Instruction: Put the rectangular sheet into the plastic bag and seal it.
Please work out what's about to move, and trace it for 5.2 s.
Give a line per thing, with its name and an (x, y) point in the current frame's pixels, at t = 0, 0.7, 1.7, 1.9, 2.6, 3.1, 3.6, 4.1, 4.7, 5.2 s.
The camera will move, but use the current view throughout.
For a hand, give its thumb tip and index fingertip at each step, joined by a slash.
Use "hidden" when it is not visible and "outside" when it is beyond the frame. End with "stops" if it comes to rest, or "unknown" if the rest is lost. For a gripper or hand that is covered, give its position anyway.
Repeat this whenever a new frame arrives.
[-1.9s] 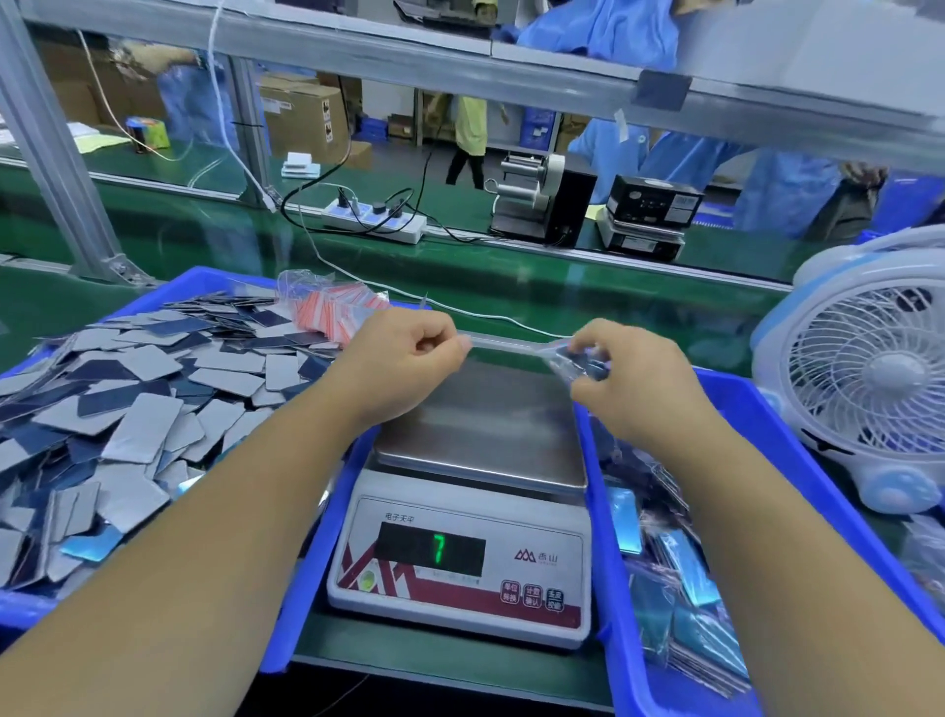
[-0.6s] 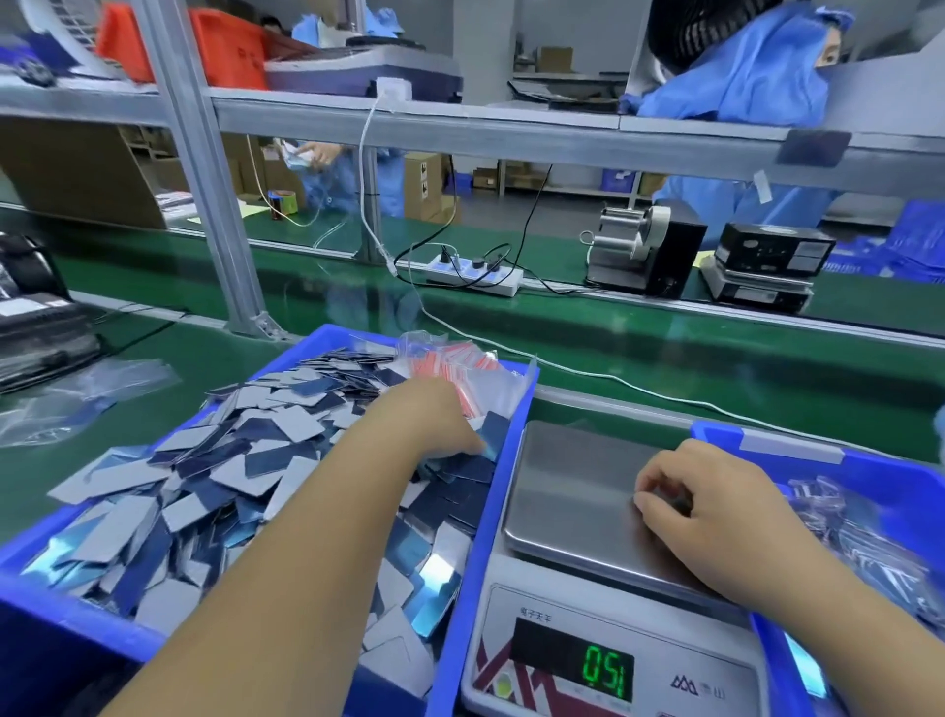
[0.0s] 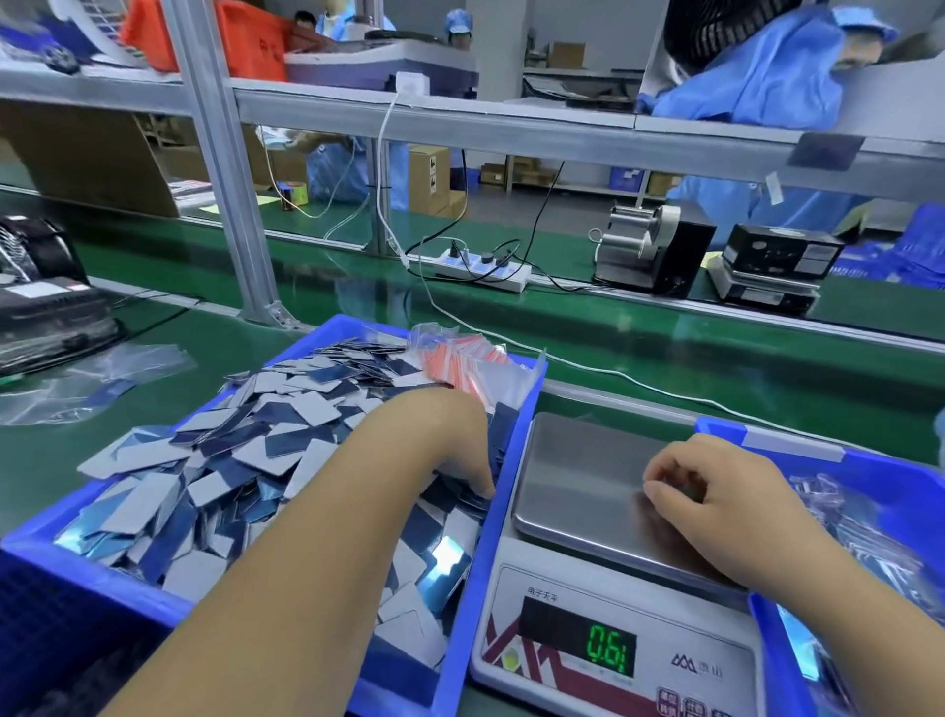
stack of blue rectangular sheets: hidden hidden (578, 431) (638, 474) (623, 490) stops
few blue and grey rectangular sheets: hidden hidden hidden hidden hidden hidden hidden (626, 449) (637, 477) (637, 477)
left hand: (493, 486)/(460, 460) (486, 472)/(478, 449) (581, 417)/(591, 382) (636, 469)/(653, 429) (446, 486)/(464, 472) (454, 544)/(463, 517) (459, 517)/(460, 502) (615, 407)/(604, 412) (597, 414)/(605, 429) (596, 418)/(613, 414)
right hand: (647, 490)/(649, 501) (645, 490)/(648, 497) (714, 442)/(706, 455) (723, 444)/(717, 454) (707, 456)/(699, 472) (704, 457)/(696, 473) (702, 456)/(696, 473) (707, 451)/(699, 467) (702, 456)/(696, 473) (688, 457)/(686, 471)

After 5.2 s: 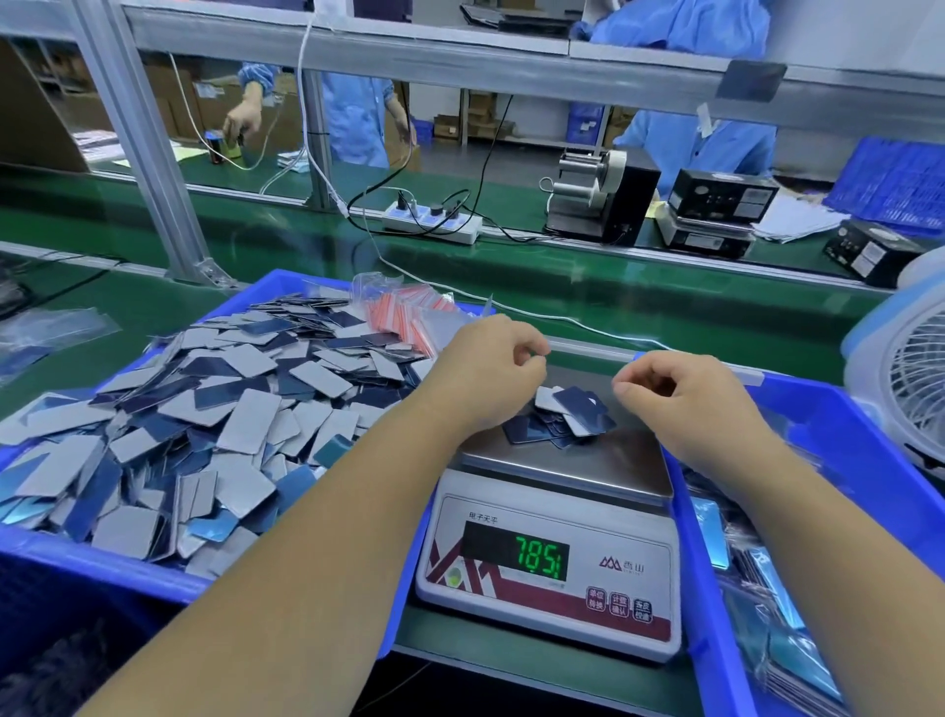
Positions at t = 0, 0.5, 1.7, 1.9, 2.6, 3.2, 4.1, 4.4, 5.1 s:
stack of blue rectangular sheets: (561, 418) (559, 421) (593, 409) (592, 396) (590, 396) (599, 399) (603, 361) (585, 378) (579, 398)
left hand: (534, 353)/(551, 349) (584, 412)/(551, 412) (586, 436)/(580, 404) (587, 416)/(592, 384) (553, 403)/(602, 354) (575, 415)/(640, 336) (523, 351)/(548, 300) (533, 344)/(565, 335) (553, 354)/(559, 352)
right hand: (620, 384)/(617, 397) (578, 421)/(573, 403) (580, 438)/(581, 382) (584, 427)/(591, 370) (566, 416)/(582, 370) (576, 415)/(569, 378) (619, 373)/(608, 366) (593, 390)/(588, 366) (576, 418)/(571, 350)

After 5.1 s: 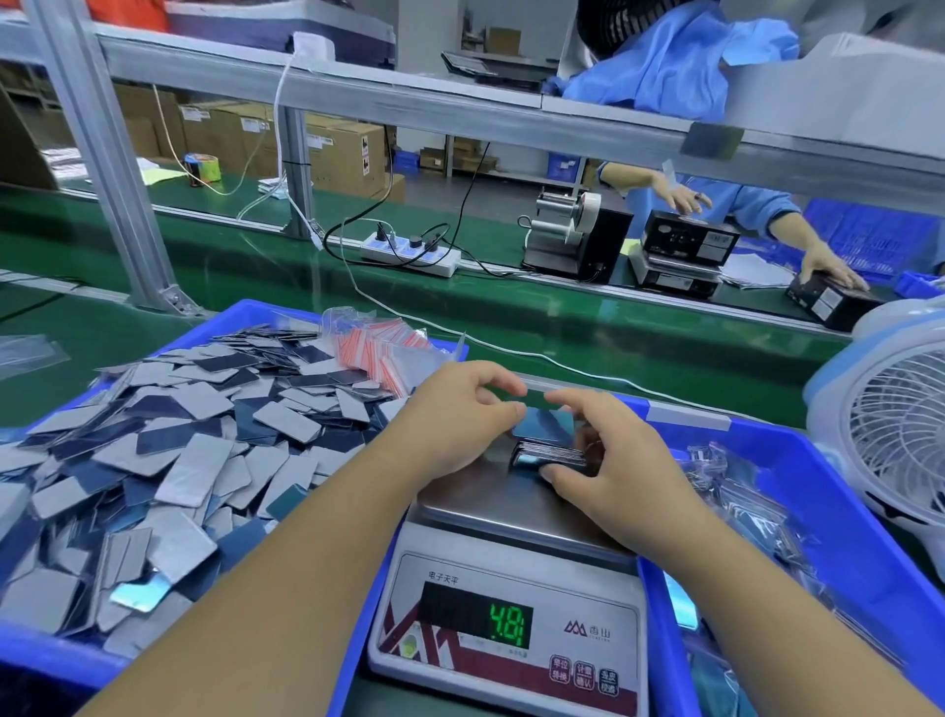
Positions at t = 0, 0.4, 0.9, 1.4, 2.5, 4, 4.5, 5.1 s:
stack of blue rectangular sheets: (546, 446) (561, 432) (559, 446) (546, 448) (541, 465) (541, 467) (537, 465) (553, 406)
clear plastic zip bag: hidden hidden hidden hidden (392, 332) (502, 346) (508, 355) (496, 330)
left hand: (521, 400)/(527, 399) (515, 403)/(551, 388) (515, 450)/(566, 404) (396, 386)/(417, 371) (356, 353)/(369, 337) (526, 383)/(483, 401) (525, 405)/(529, 401) (542, 348)/(509, 381)
right hand: (544, 467)/(539, 398) (550, 449)/(546, 430) (553, 455)/(539, 428) (541, 462)/(536, 447) (553, 438)/(550, 430) (524, 459)/(557, 471) (525, 485)/(558, 465) (538, 434)/(551, 408)

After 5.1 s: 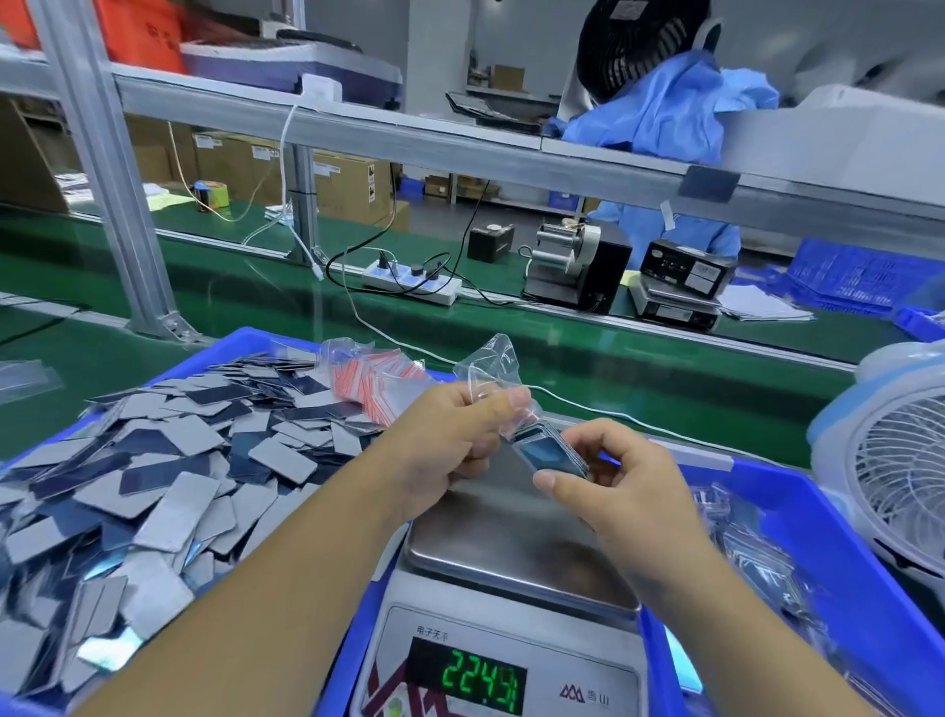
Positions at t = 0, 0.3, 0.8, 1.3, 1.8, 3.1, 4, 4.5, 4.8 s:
stack of blue rectangular sheets: (549, 451) (563, 441) (564, 438) (603, 423) (570, 444) (573, 436) (563, 446) (553, 458) (553, 441)
clear plastic zip bag: (492, 373) (491, 372) (496, 373) (496, 363) (504, 379) (502, 383) (499, 390) (516, 396) (519, 392)
left hand: (539, 392)/(504, 425) (541, 395)/(515, 424) (541, 419)/(545, 421) (535, 416)/(542, 402) (545, 433)/(528, 447) (545, 429)/(551, 435) (558, 443)/(552, 430) (566, 448)/(571, 443) (563, 442)/(571, 442)
right hand: (534, 481)/(547, 453) (545, 468)/(565, 439) (536, 469)/(560, 449) (574, 453)/(581, 423) (545, 484)/(544, 442) (552, 463)/(551, 428) (531, 484)/(542, 440) (527, 501)/(564, 462) (545, 483)/(567, 436)

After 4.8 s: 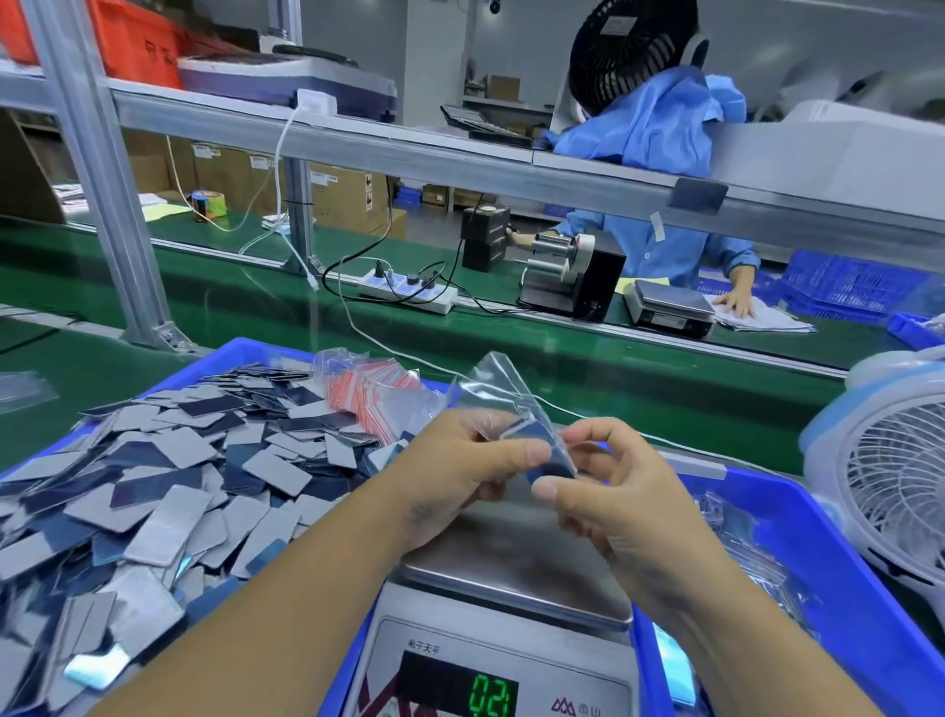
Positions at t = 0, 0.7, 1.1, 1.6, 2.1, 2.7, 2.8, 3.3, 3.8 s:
stack of blue rectangular sheets: (543, 452) (514, 444) (535, 498) (542, 495) (535, 504) (530, 509) (530, 507) (540, 522) (539, 516)
clear plastic zip bag: (509, 404) (516, 427) (536, 483) (542, 483) (535, 494) (530, 499) (530, 500) (540, 514) (538, 512)
left hand: (553, 453)/(561, 454) (565, 483)/(577, 451) (550, 479)/(563, 443) (521, 448)/(520, 450) (540, 458)/(537, 458) (543, 464)/(538, 466) (535, 458)/(533, 460) (522, 459)/(522, 468) (473, 399)/(470, 420)
right hand: (535, 495)/(558, 447) (555, 446)/(554, 457) (551, 462)/(554, 457) (570, 456)/(597, 439) (552, 466)/(575, 453) (545, 470)/(583, 454) (549, 470)/(592, 450) (554, 480)/(584, 468) (573, 472)/(574, 478)

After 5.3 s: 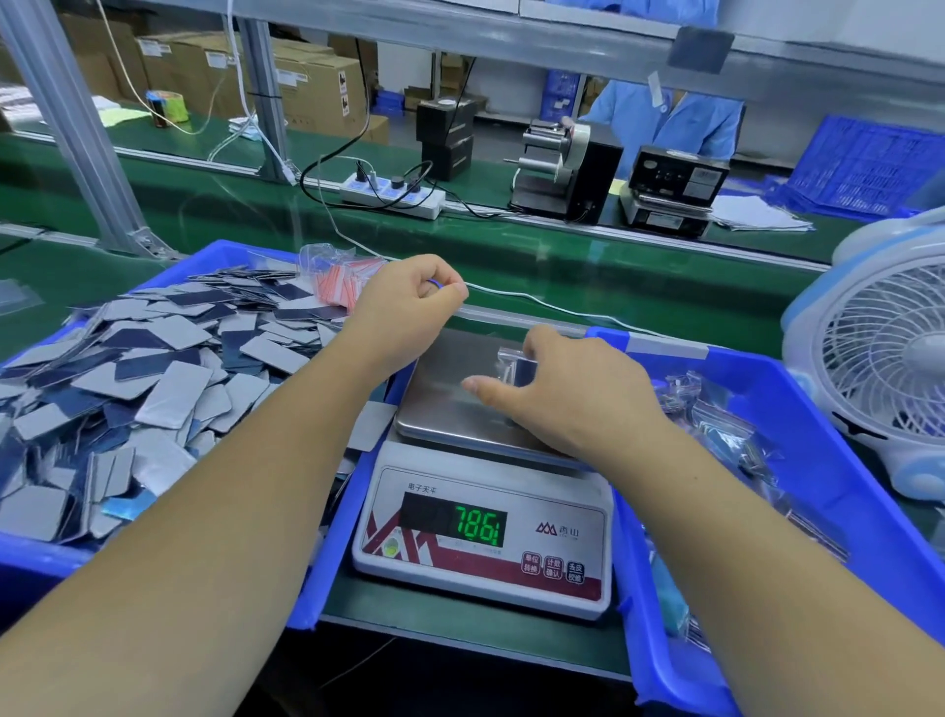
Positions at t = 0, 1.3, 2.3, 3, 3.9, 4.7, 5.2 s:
small bunch of blue rectangular sheets: hidden hidden hidden (319, 369) (364, 383) stops
left hand: (455, 287)/(462, 300) (326, 407)/(340, 366) (324, 470)/(315, 406) (301, 388)/(321, 373) (371, 426)/(384, 365) (389, 426)/(357, 381) (341, 422)/(350, 385)
right hand: (467, 381)/(533, 362) (485, 384)/(485, 391) (496, 385)/(492, 399) (505, 376)/(498, 388) stops

